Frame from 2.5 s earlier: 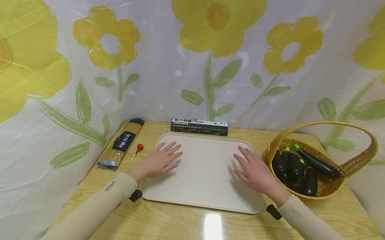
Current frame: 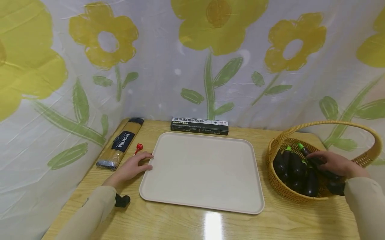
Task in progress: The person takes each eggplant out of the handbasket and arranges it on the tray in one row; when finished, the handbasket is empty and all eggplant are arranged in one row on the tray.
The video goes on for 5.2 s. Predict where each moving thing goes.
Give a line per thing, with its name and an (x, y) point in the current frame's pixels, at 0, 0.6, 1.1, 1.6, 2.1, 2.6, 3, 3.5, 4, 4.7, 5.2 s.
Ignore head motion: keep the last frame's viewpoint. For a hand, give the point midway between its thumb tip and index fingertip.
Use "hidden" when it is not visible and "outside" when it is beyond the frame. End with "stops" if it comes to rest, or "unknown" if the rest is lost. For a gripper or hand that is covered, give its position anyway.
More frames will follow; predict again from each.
dark purple eggplant with green stem: (319, 163) (317, 164) (313, 164) (306, 165) (306, 174) (289, 177) (256, 172) (219, 154) (198, 153) (176, 156) (172, 158)
right hand: (305, 161) (300, 162) (298, 156) (293, 153) (294, 165) (279, 170) (246, 165) (211, 150) (191, 148) (169, 151) (165, 152)

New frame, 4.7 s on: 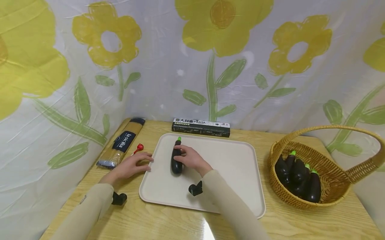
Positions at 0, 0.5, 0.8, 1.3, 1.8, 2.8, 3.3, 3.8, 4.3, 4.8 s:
dark purple eggplant with green stem: (177, 157) (173, 159) (173, 159) (170, 161) stops
right hand: (170, 152) (165, 153) (166, 156) (163, 158) (164, 159) (165, 158) (182, 160) (238, 172) (304, 157) (310, 147)

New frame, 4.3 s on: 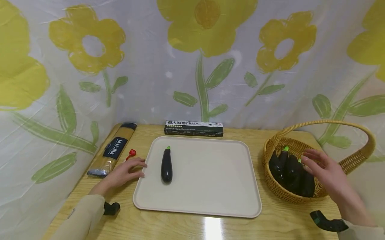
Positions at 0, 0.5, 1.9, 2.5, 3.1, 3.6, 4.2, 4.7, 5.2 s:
dark purple eggplant with green stem: (292, 167) (292, 167) (292, 167) (294, 168) (298, 169) (300, 165) (295, 169) (290, 179) (268, 186)
right hand: (297, 153) (301, 142) (284, 152) (288, 152) (286, 160) (288, 157) (288, 161) (284, 174) (262, 177)

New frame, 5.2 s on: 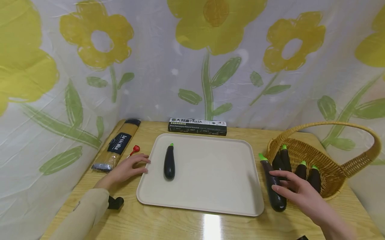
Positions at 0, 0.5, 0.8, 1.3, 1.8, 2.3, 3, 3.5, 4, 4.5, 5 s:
dark purple eggplant with green stem: (273, 185) (245, 181) (227, 176) (206, 167) (189, 165) (186, 161) (183, 163) stops
right hand: (265, 176) (238, 174) (220, 170) (199, 163) (182, 161) (178, 159) (177, 161) (176, 161) (180, 161) (207, 167) (251, 175)

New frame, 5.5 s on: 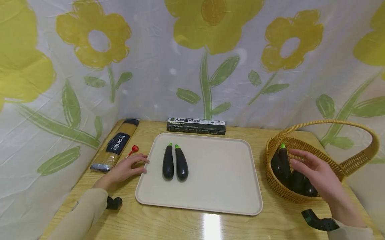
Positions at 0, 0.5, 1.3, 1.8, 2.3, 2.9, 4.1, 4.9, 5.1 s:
dark purple eggplant with green stem: (284, 161) (284, 161) (284, 161) (286, 163) (290, 159) (290, 163) (290, 194) (221, 175) (207, 169)
right hand: (284, 155) (289, 144) (277, 151) (278, 155) (279, 149) (279, 147) (277, 182) (210, 169) (197, 164)

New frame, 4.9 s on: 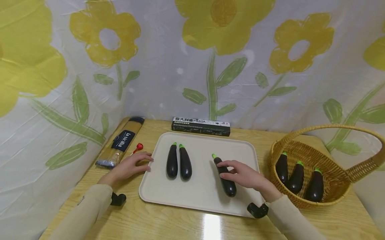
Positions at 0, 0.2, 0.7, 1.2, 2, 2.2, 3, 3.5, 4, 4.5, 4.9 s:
dark purple eggplant with green stem: (225, 176) (211, 169) (199, 162) (195, 163) stops
right hand: (214, 170) (201, 164) (189, 156) (189, 158) (187, 158) (187, 158) (244, 167) (289, 146) (279, 144) (273, 146) (273, 150)

